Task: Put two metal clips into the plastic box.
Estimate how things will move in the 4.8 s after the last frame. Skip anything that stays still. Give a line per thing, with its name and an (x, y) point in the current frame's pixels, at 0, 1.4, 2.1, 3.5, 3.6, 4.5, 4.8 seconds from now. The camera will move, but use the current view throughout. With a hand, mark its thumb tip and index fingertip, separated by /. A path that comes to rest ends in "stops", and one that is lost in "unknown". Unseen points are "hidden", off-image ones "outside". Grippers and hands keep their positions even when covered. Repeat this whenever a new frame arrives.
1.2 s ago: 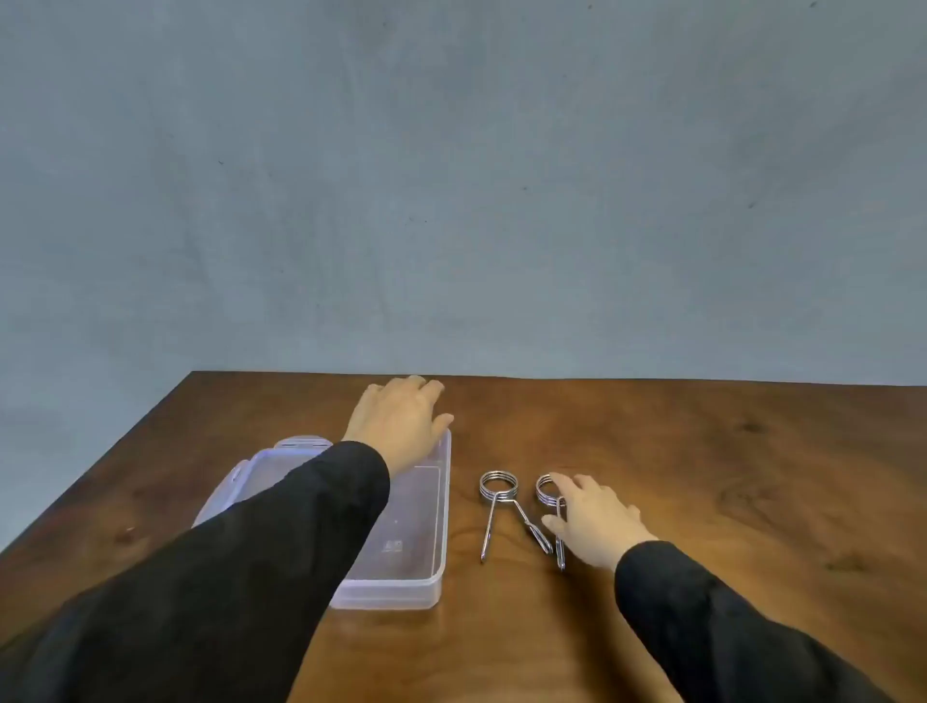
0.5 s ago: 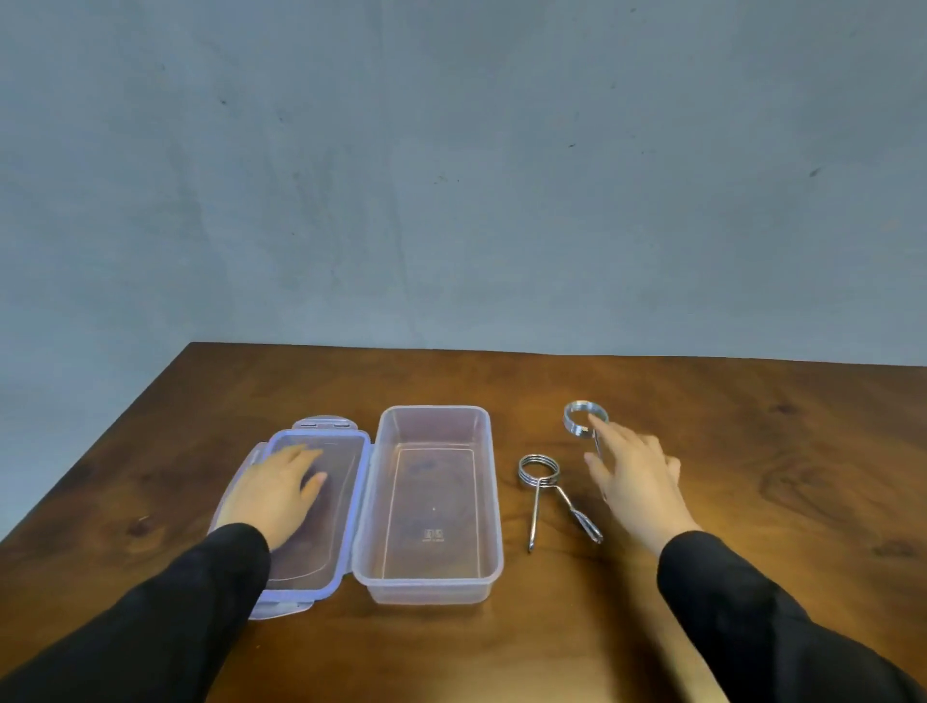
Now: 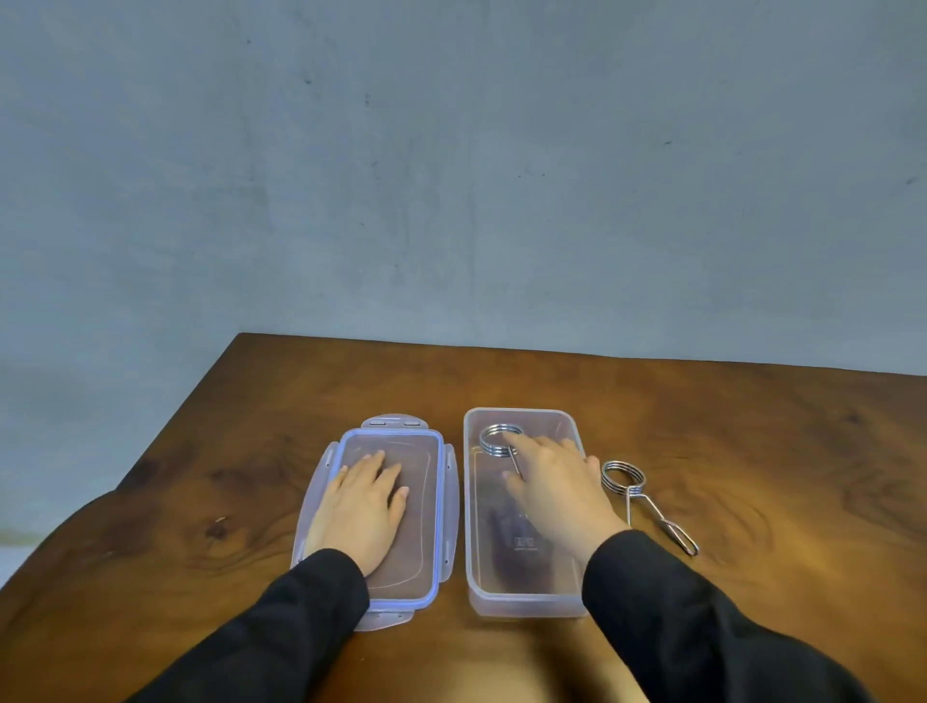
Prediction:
metal spring clip: (511, 455) (512, 480) stops
metal spring clip: (639, 500) (644, 477) (500, 470) (502, 474) (502, 473) (497, 462) (506, 467)
right hand: (506, 464)/(501, 427) (647, 494)/(645, 456) (502, 476)/(495, 439) (501, 478)/(500, 447) (497, 481)/(496, 454) (484, 470)/(496, 429) (480, 461)/(500, 416)

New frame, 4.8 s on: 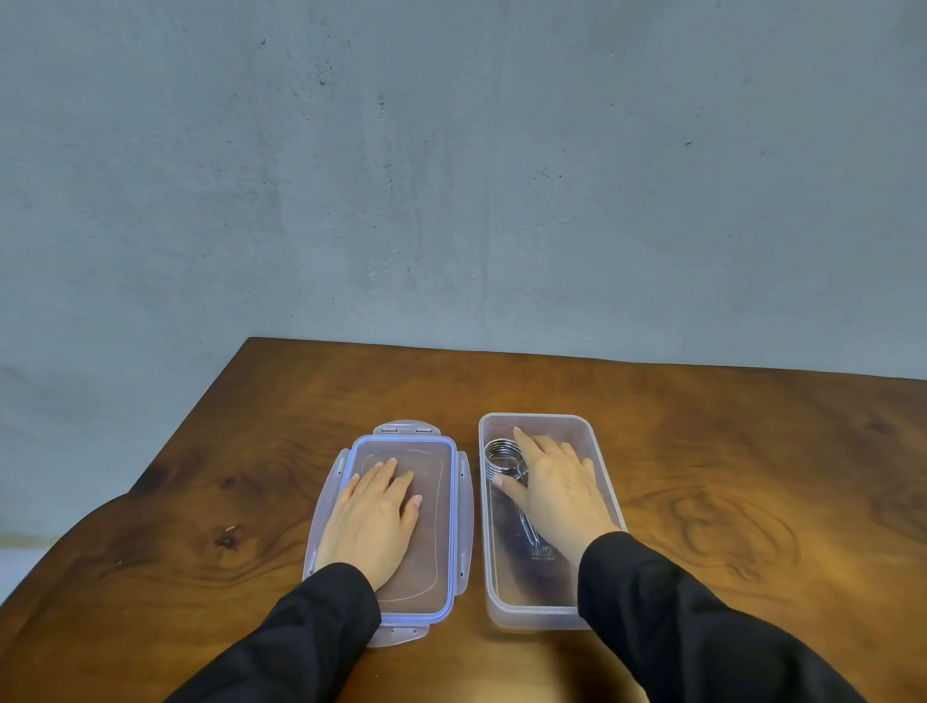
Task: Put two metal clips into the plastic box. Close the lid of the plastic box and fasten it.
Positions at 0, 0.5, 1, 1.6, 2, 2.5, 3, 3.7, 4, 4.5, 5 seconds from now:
clear plastic lid with blue rim: (392, 529) (392, 529) (372, 525) (487, 376) (597, 454) (567, 512) (559, 509) (561, 512) (573, 511) (558, 513) (565, 513)
left hand: (419, 491)/(410, 462) (474, 506)/(456, 511) (455, 513)/(451, 503) (424, 319)/(421, 347) (501, 408)/(500, 451) (479, 476)/(472, 513) (479, 477)/(464, 481) (505, 504)/(492, 469) (564, 553)/(536, 481) (577, 624)/(551, 533) (584, 649)/(561, 529)
right hand: (495, 470)/(515, 424) (595, 491)/(599, 456) (610, 493)/(608, 456) (635, 433)/(630, 401) (665, 445)/(667, 498) (631, 492)/(649, 535) (625, 495)/(633, 477) (623, 504)/(614, 472) (613, 452)/(614, 414) (524, 420)/(527, 410) (553, 401)/(547, 379)

